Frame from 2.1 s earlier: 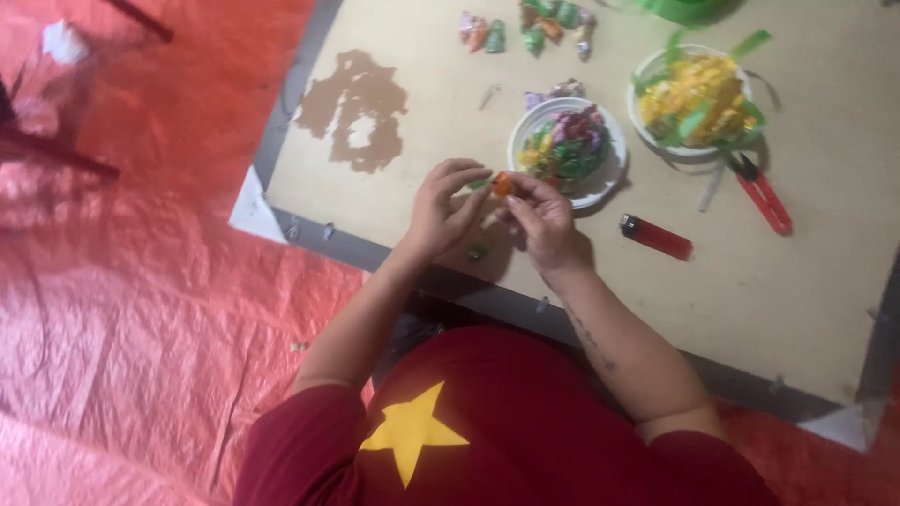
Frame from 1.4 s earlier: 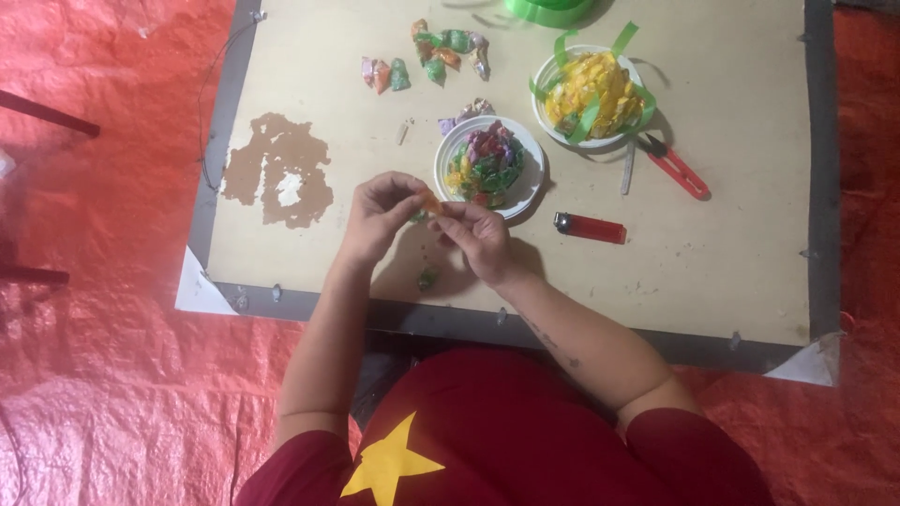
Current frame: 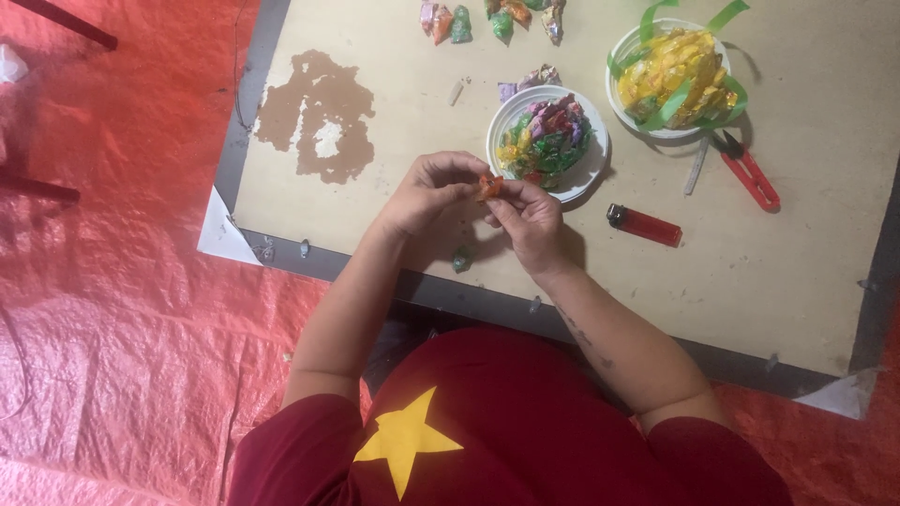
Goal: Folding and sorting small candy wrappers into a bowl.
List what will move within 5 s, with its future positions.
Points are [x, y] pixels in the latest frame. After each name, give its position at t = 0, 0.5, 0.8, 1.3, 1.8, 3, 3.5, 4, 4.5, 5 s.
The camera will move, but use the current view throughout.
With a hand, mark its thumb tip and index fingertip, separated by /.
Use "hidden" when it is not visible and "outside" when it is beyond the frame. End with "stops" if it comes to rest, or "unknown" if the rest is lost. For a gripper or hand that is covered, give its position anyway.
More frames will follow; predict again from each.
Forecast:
orange candy wrapper: [489, 186] [493, 184] [476, 191] [465, 216] [464, 206] stops
green candy wrapper: hidden [452, 182] [453, 182] [438, 170] [428, 157] [455, 180] [465, 197] [465, 202] [464, 204] [463, 192]
green candy wrapper: [461, 260] [461, 260] [461, 260] [461, 260] [469, 251] [468, 229] stops
left hand: [482, 192]/[489, 172] [441, 150]/[442, 137] [450, 196]/[452, 164] [445, 182]/[446, 177] [422, 150]/[428, 152] [451, 201]/[459, 178] [458, 217]/[465, 196] [456, 219]/[470, 199] [457, 217]/[469, 196] [454, 194]/[465, 175]
right hand: [487, 200]/[486, 188] [484, 196]/[490, 186] [482, 198]/[480, 183] [473, 213]/[475, 198] [447, 263]/[452, 241] [476, 203]/[479, 191] [475, 206]/[477, 184] [476, 205]/[471, 190] [479, 205]/[475, 190] [473, 201]/[471, 186]

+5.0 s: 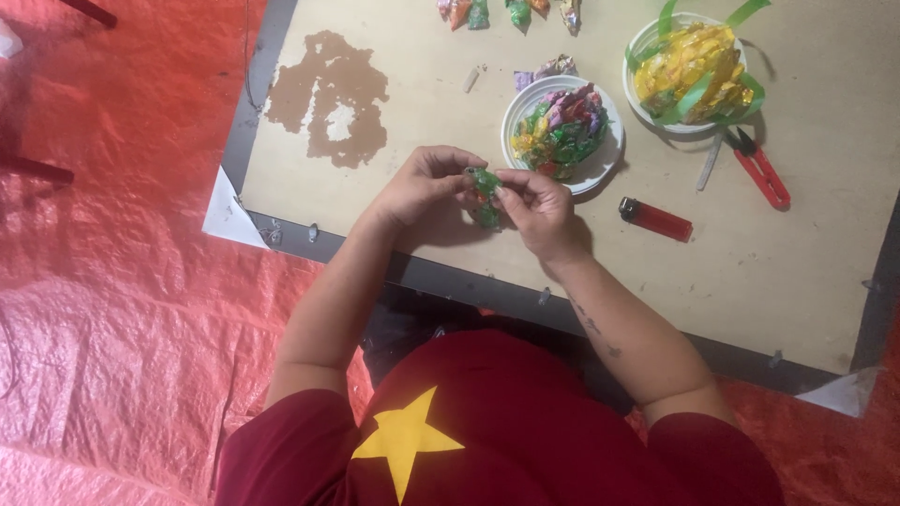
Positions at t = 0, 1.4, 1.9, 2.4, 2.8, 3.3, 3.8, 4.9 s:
left hand: [476, 183]/[487, 165] [486, 199]/[495, 176] [493, 204]/[497, 179] [493, 203]/[495, 181] [494, 202]/[499, 185] [496, 198]/[498, 180] [492, 188]/[495, 175] [498, 183]/[496, 179]

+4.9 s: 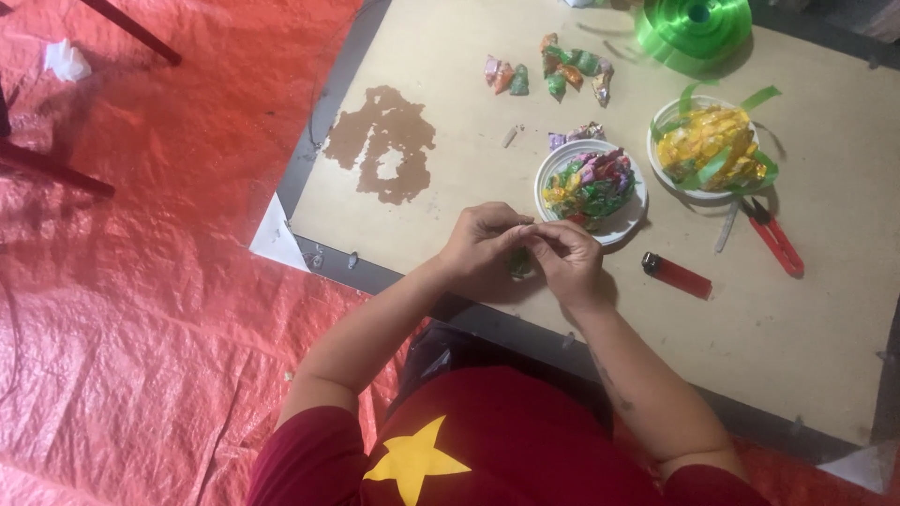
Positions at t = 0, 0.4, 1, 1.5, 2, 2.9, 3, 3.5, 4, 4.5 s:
green candy wrapper: hidden hidden hidden [581, 216] [562, 203] [555, 204] [553, 204] [551, 212] [551, 207] [528, 172]
left hand: [536, 226]/[533, 223] [518, 208]/[522, 212] [577, 222]/[577, 211] [567, 215]/[576, 213] [544, 194]/[552, 188] [556, 208]/[557, 192] [554, 207]/[554, 193] [566, 221]/[562, 205] [563, 213]/[564, 196] [525, 173]/[522, 165]
right hand: [524, 232]/[527, 231] [524, 216]/[518, 217] [583, 216]/[579, 218] [617, 201]/[597, 209] [608, 203]/[594, 195] [561, 213]/[577, 200] [560, 215]/[575, 199] [574, 211]/[579, 198] [586, 208]/[592, 204] [571, 211]/[573, 208]

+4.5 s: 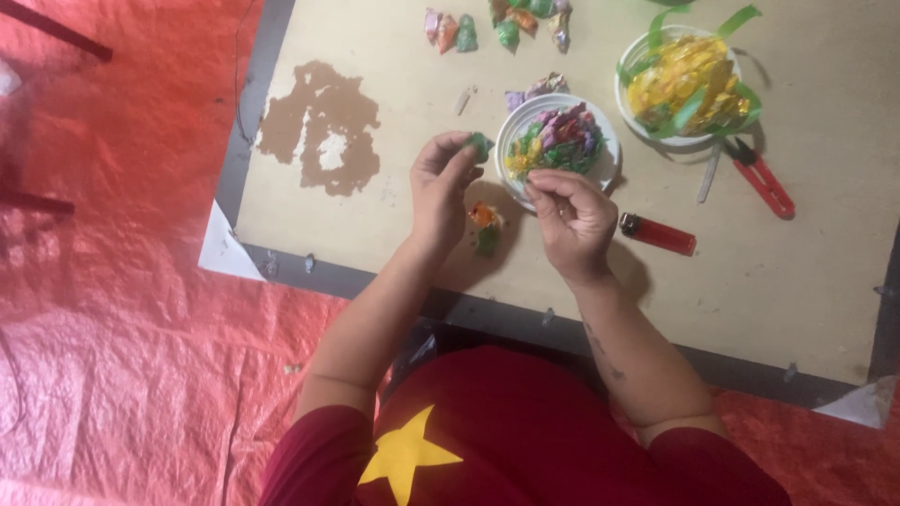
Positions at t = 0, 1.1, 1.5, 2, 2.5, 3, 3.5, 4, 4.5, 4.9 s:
green candy wrapper: [480, 145] [506, 170] [521, 183] [518, 189] [523, 203] [516, 201] [515, 196] [515, 203] [479, 141] [476, 137]
left hand: [476, 146]/[473, 137] [505, 167]/[508, 162] [521, 187]/[521, 181] [520, 190]/[520, 187] [519, 214]/[525, 206] [516, 209]/[518, 206] [511, 205]/[515, 199] [515, 209]/[516, 205] [468, 139]/[477, 134] [464, 138]/[470, 130]
right hand: [531, 185]/[532, 181] [533, 188]/[540, 182] [538, 184]/[538, 174] [535, 182]/[526, 178] [533, 207]/[530, 204] [532, 199]/[529, 194] [530, 194]/[521, 192] [538, 190]/[525, 194] [497, 214]/[500, 213] [480, 223]/[477, 212]

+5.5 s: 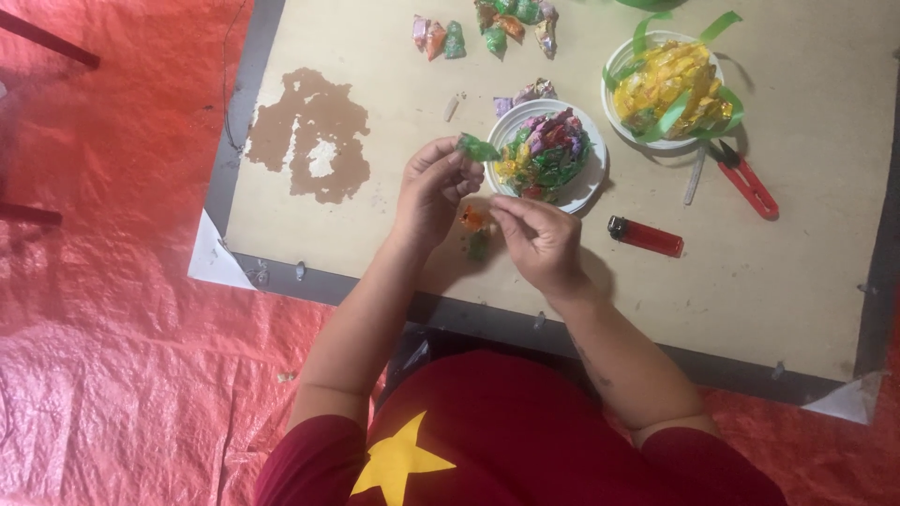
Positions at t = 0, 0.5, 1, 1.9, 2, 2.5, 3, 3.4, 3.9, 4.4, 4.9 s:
green candy wrapper: [478, 148] [519, 188] [519, 182] [418, 142] [414, 145] [434, 155] [434, 155] [434, 155] [434, 155] [434, 155] [438, 146]
pink candy wrapper: [420, 29] [420, 29] [420, 29] [420, 29] [420, 29] [420, 29] [420, 29] [415, 25] [413, 40] [411, 56] [409, 71]
pale orange candy wrapper: [435, 41] [435, 41] [435, 41] [435, 41] [435, 41] [435, 41] [435, 41] [435, 41] [431, 46] [425, 60] [426, 57]
left hand: [457, 155]/[467, 146] [493, 187]/[505, 167] [502, 197]/[509, 185] [426, 168]/[428, 149] [417, 165]/[417, 141] [457, 205]/[469, 165] [404, 55]/[412, 33] [435, 61]/[436, 39] [427, 40]/[422, 18] [413, 62]/[413, 59] [429, 158]/[439, 147]
right hand: [491, 210]/[487, 201] [527, 194]/[538, 170] [523, 195]/[542, 164] [502, 201]/[509, 198] [501, 205]/[504, 200] [536, 234]/[483, 183] [507, 258]/[475, 218] [477, 252]/[470, 232] [482, 240]/[476, 228] [489, 228]/[484, 221] [499, 220]/[495, 216]

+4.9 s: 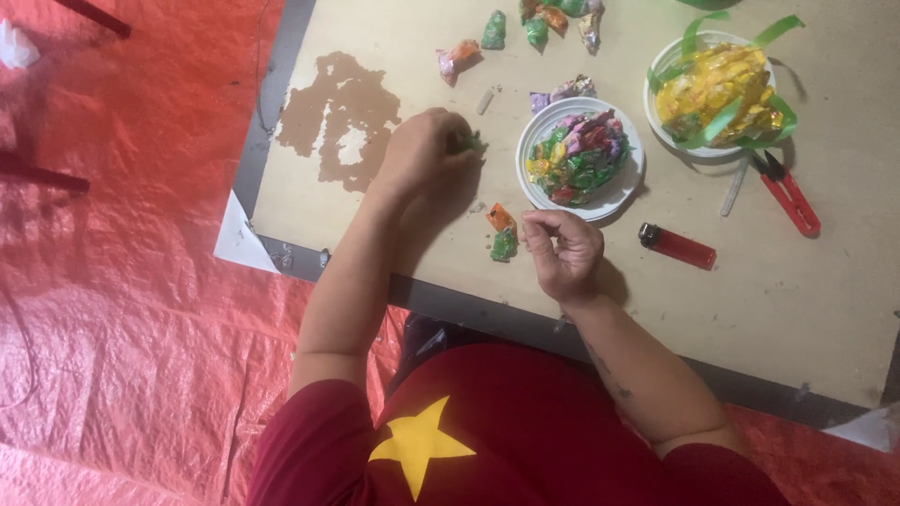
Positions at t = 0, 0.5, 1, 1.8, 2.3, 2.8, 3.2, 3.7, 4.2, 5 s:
green candy wrapper: [471, 143] [532, 170] [543, 180] [533, 186] [533, 186] [531, 189] [544, 179] [540, 188] [549, 180] [539, 186]
left hand: [461, 155]/[471, 144] [520, 167]/[526, 153] [530, 188]/[536, 167] [524, 192]/[539, 163] [521, 183]/[533, 152] [524, 180]/[532, 149] [541, 202]/[544, 174] [523, 187]/[538, 164] [525, 194]/[535, 190] [533, 198]/[540, 186]
right hand: [528, 223]/[524, 219] [562, 192]/[564, 181] [554, 194]/[558, 187] [548, 204]/[557, 177] [541, 208]/[546, 191] [536, 209]/[543, 188] [536, 208]/[546, 195] [550, 199]/[556, 184] [563, 196]/[572, 186] [546, 202]/[554, 184]

